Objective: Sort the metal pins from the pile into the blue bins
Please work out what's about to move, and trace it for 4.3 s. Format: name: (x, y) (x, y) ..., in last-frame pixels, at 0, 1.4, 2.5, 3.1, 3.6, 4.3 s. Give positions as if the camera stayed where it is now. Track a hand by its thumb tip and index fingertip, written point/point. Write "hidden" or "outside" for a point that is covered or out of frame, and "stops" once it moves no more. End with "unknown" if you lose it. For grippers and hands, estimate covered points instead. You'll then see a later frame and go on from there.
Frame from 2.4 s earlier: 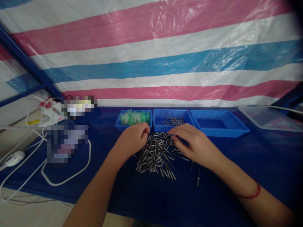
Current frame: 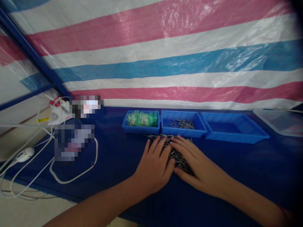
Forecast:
metal pin: hidden hidden hidden (178, 153) (175, 140) (221, 111)
left hand: (174, 162)/(174, 146) (158, 160)/(153, 140) (152, 172)/(156, 164) (173, 158)/(171, 155) (179, 143)/(177, 142) (172, 146)/(171, 146)
right hand: (177, 169)/(170, 145) (179, 169)/(177, 147) (197, 149)/(192, 149) (188, 155)/(183, 152) (181, 141)/(175, 141) (224, 120)/(222, 126)

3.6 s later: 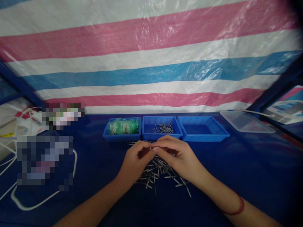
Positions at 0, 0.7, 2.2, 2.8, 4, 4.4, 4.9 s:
metal pin: (152, 148) (191, 117) hidden hidden hidden hidden hidden
left hand: (156, 150)/(155, 149) (150, 154)/(151, 154) (153, 153)/(153, 151) (151, 153)/(153, 152) (150, 154)/(152, 157) (158, 161)/(159, 161) (160, 161)/(160, 160)
right hand: (156, 149)/(152, 149) (193, 125)/(193, 131) (157, 158)/(153, 156) (161, 155)/(160, 152) (162, 170)/(160, 177) (162, 157)/(156, 157) (160, 155)/(158, 156)

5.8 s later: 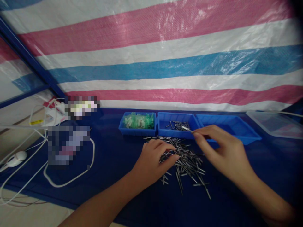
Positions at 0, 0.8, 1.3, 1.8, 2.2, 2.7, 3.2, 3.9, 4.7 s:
left hand: (178, 158)/(176, 152) (177, 164)/(176, 160) (173, 155)/(174, 155) (178, 157)/(175, 154) (175, 150)/(174, 150) (174, 148)/(174, 147) (174, 149)/(174, 147) (182, 173)/(181, 167) (175, 153)/(176, 151)
right hand: (198, 138)/(195, 139) (202, 132)/(201, 131) (180, 155)/(177, 152) (177, 154)/(175, 155) (176, 154)/(174, 155) (177, 152)/(174, 153) (182, 151)/(183, 151) (216, 121)/(219, 115) (181, 152)/(176, 150)

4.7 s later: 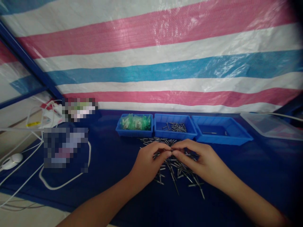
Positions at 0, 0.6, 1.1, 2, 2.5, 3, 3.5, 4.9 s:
metal pin: (171, 151) (174, 151) (173, 154) (184, 129) (212, 127) hidden hidden hidden
left hand: (170, 153)/(171, 152) (174, 157)/(173, 155) (179, 161)/(175, 159) (174, 156)/(171, 155) (168, 195)/(164, 193) unknown
right hand: (176, 153)/(171, 151) (175, 151)/(176, 154) (175, 154)/(177, 158) (194, 137)/(192, 139) (216, 124)/(219, 121) (212, 125)/(213, 127) (181, 149)/(180, 147) (175, 152)/(171, 149)

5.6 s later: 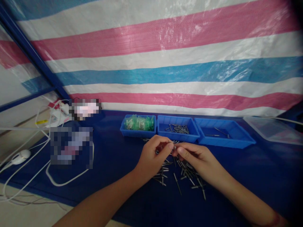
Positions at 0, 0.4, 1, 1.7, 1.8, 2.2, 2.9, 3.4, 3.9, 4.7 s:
metal pin: (175, 146) (175, 146) (188, 136) hidden hidden hidden hidden hidden hidden hidden
metal pin: hidden hidden hidden hidden hidden hidden (174, 151) (177, 150) (177, 150) (212, 119)
left hand: (172, 146)/(173, 147) (173, 147)/(174, 147) (179, 157)/(177, 147) (183, 173)/(180, 167) (182, 172)/(179, 169) (184, 170)/(179, 165) (171, 148)/(174, 151) (181, 156)/(181, 155) (180, 155)/(179, 152) (172, 154)/(176, 151)
right hand: (177, 150)/(172, 154) (176, 150)/(175, 152) (195, 136)/(194, 139) (199, 134)/(200, 124) (197, 135)/(197, 126) (187, 145)/(183, 140) (176, 155)/(173, 155) (179, 153)/(180, 154) (181, 154)/(177, 151) (217, 125)/(217, 129)

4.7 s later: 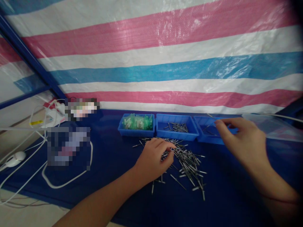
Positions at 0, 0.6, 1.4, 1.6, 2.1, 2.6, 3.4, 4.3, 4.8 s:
pile of metal pins: (179, 161) (179, 161) (179, 161) (179, 161) (179, 161) (179, 161) (168, 160) (178, 162) (178, 162)
metal pin: hidden hidden (176, 146) (177, 146) (173, 147) (214, 130) hidden hidden hidden
left hand: (171, 154)/(175, 150) (173, 164)/(170, 161) (177, 151)/(178, 148) (178, 151)/(179, 151) (176, 152)/(173, 150) (172, 208)/(173, 151) (175, 180)/(169, 148) (178, 148)/(177, 147) (174, 149)/(177, 150)
right hand: (217, 123)/(217, 127) (190, 139)/(187, 134) (179, 150)/(177, 151) (179, 150)/(179, 149) (179, 150)/(177, 150) (216, 124)/(218, 124) (178, 184)/(174, 152) (179, 146)/(175, 147) (179, 147)/(178, 147)

